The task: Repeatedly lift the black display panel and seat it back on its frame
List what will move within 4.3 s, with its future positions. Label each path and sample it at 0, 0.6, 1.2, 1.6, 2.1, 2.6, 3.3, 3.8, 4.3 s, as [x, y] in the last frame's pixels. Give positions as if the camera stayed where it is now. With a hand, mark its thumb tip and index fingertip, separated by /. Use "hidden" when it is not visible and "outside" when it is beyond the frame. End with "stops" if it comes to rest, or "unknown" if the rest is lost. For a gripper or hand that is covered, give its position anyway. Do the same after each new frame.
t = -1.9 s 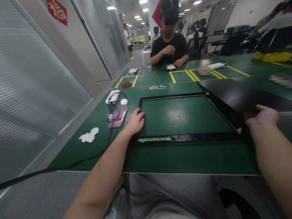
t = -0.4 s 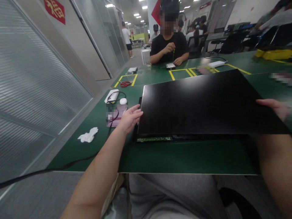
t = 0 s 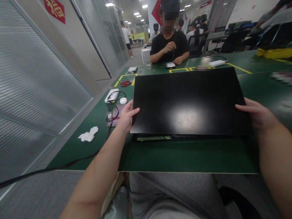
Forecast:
right hand: [233, 107]/[230, 100] [228, 107]/[229, 97] [226, 107]/[228, 98] [225, 106]/[226, 98] [224, 106]/[225, 99] [222, 107]/[223, 99] [221, 106]/[222, 98] stops

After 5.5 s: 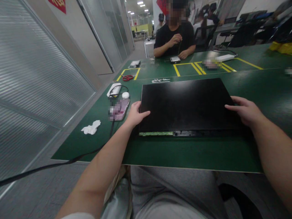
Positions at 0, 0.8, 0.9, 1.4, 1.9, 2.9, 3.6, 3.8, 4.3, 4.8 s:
right hand: [222, 107]/[224, 99] [221, 109]/[221, 100] [221, 109]/[221, 101] [220, 109]/[221, 102] [218, 110]/[222, 104] [218, 110]/[220, 105] [224, 109]/[224, 106] [225, 110]/[222, 106] [232, 113]/[223, 106] [231, 113]/[223, 105]

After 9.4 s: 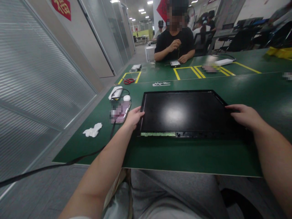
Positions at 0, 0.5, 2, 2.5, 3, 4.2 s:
black display panel: [185, 111] [185, 111] [183, 110] [183, 110] [185, 106] [200, 97]
left hand: [145, 114]/[145, 106] [145, 111]/[143, 106] [151, 114]/[145, 109] [151, 113]/[146, 107] [149, 111]/[145, 105] [141, 101]/[145, 98]
right hand: [231, 116]/[225, 108] [231, 115]/[224, 108] [225, 114]/[221, 108] [225, 114]/[221, 108] unknown

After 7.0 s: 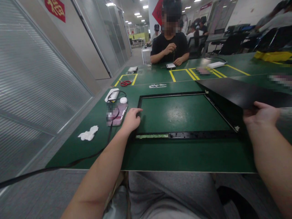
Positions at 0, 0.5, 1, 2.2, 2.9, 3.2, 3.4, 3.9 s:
black display panel: hidden [229, 90] [204, 97] [185, 102] [184, 104] stops
left hand: [138, 117]/[143, 111] [139, 111]/[140, 106] [135, 104]/[139, 103] [144, 113]/[141, 104] [147, 114]/[144, 105] stops

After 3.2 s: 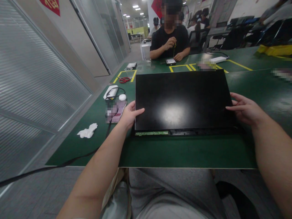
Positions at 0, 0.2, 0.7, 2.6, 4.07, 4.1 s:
black display panel: [183, 102] [183, 102] [183, 102] [180, 108] stops
left hand: [146, 111]/[142, 102] [146, 111]/[143, 103] [147, 112]/[143, 102] [145, 113]/[141, 108] stops
right hand: [226, 109]/[226, 95] [225, 109]/[225, 95] [223, 107]/[225, 95] [214, 109]/[216, 101] [212, 111]/[212, 105] [212, 111]/[212, 105]

